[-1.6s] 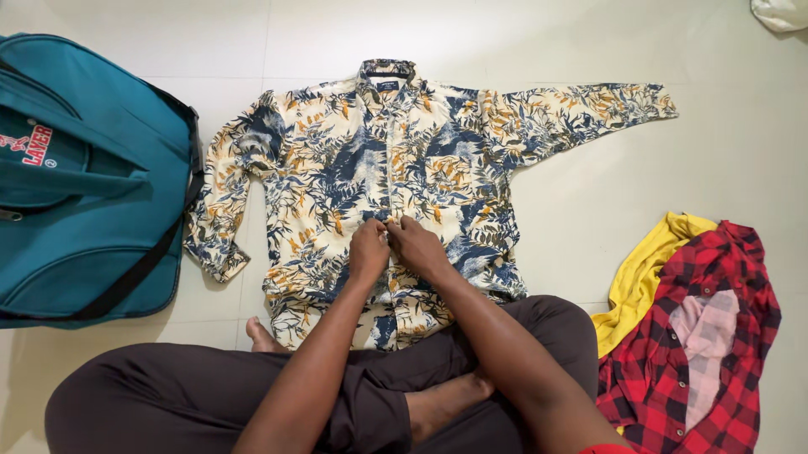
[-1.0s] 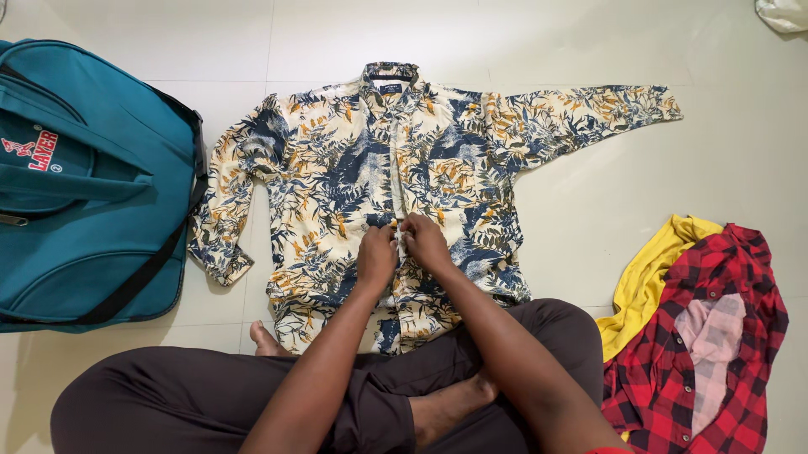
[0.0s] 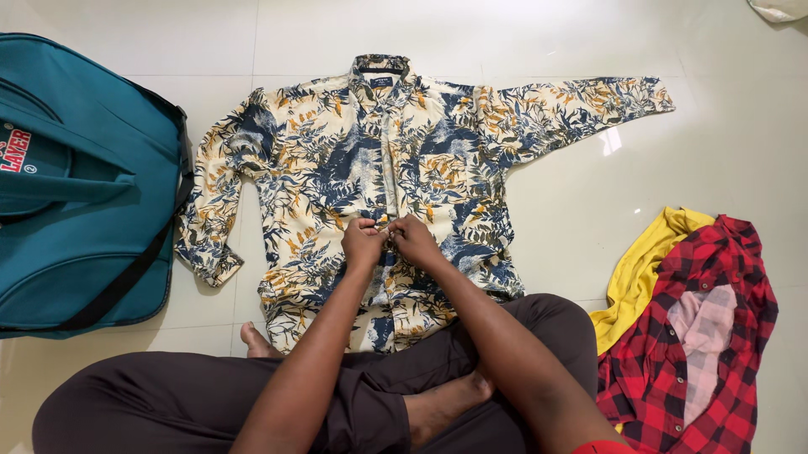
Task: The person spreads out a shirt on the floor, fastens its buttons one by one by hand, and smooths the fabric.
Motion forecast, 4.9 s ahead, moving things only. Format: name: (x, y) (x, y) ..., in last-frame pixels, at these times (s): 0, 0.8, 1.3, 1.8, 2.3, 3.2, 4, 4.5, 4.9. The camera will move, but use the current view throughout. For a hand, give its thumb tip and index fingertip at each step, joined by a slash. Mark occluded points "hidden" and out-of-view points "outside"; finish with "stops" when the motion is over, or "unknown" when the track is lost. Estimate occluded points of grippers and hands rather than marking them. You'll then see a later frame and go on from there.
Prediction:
right hand: (395, 236)/(390, 232) (403, 233)/(400, 227) (398, 230)/(408, 209) (396, 228)/(407, 214) (398, 229)/(399, 220) (394, 227)/(396, 228) stops

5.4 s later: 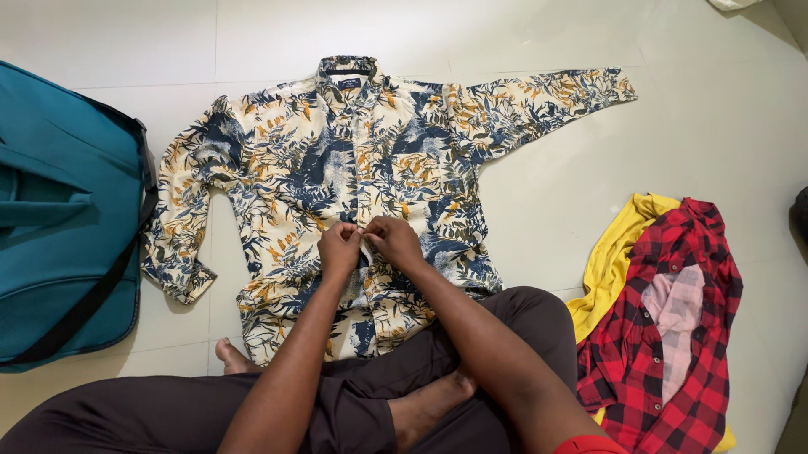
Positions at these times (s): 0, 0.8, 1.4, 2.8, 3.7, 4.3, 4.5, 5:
cream leaf-print long-sleeve shirt: (357, 198) (354, 196) (356, 194) (365, 204) (361, 199) (358, 205) (360, 204) (363, 217)
left hand: (360, 230)/(356, 231) (358, 229)/(356, 228) (360, 227)/(356, 227) (357, 283)/(309, 232) (358, 219)/(352, 203) (344, 210)/(355, 202) (343, 194)/(344, 192) (353, 267)/(325, 220)
right hand: (366, 238)/(367, 233) (364, 238)/(369, 233) (364, 236)/(367, 232) (409, 243)/(428, 188) (363, 228)/(376, 215) (352, 284)/(365, 276) (353, 294)/(361, 276) (386, 248)/(407, 200)

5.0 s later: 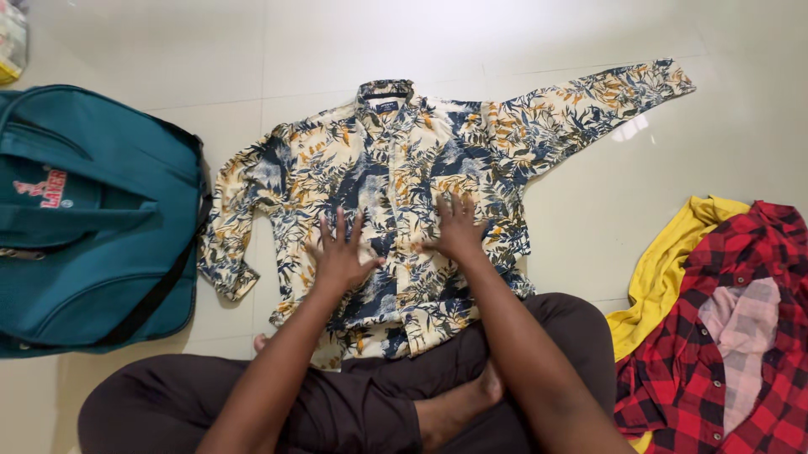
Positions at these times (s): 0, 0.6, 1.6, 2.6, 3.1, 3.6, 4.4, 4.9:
left hand: (384, 260)/(360, 216) (370, 203)/(367, 189) (363, 155)/(369, 148) (385, 228)/(383, 225) (387, 228)/(386, 231) (388, 225)/(386, 226) (386, 226)/(381, 218) (391, 226)/(387, 224)
right hand: (416, 243)/(438, 197) (383, 289)/(395, 276) (386, 306)/(384, 295) (395, 241)/(405, 236) (403, 239)/(407, 224) (410, 220)/(415, 215) (394, 228)/(398, 226) (407, 224)/(406, 217)

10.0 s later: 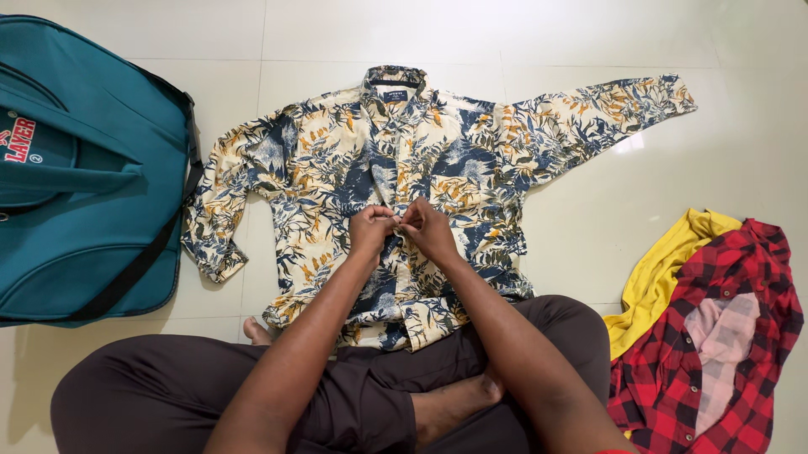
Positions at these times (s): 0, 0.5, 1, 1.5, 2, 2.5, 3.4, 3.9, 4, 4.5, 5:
cream leaf-print long-sleeve shirt: (396, 208) (396, 208) (396, 207) (396, 207) (396, 207) (395, 206) (398, 207) (404, 209) (405, 211) (408, 233) (408, 232)
left hand: (394, 219)/(392, 213) (395, 218)/(392, 213) (396, 217)/(395, 215) (395, 218)/(393, 213) (396, 218)/(394, 213) (395, 216)/(393, 213) (392, 218)/(392, 213) (400, 247)/(363, 196) (398, 257)/(362, 205) (389, 277)/(349, 232) (392, 231)/(379, 221)
right hand: (400, 225)/(409, 218) (401, 227)/(409, 222) (400, 226)/(402, 217) (399, 227)/(401, 221) (399, 226)/(402, 219) (398, 225)/(401, 218) (401, 230)/(402, 216) (439, 237)/(483, 179) (445, 240)/(487, 184) (433, 260)/(456, 211) (418, 223)/(422, 219)

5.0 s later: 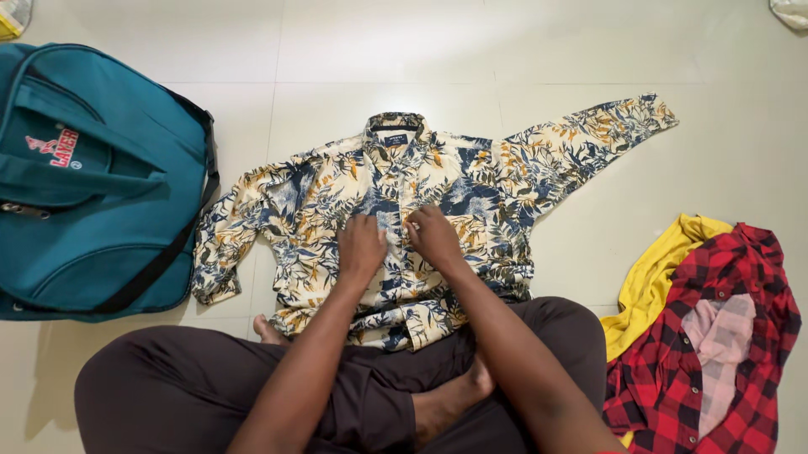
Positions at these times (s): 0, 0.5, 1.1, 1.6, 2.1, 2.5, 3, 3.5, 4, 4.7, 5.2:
left hand: (384, 234)/(372, 224) (388, 224)/(384, 222) (390, 230)/(388, 228) (394, 238)/(388, 230) (397, 232)/(395, 229) (395, 227)/(388, 229) (391, 225)/(386, 226) (391, 227)/(393, 224) stops

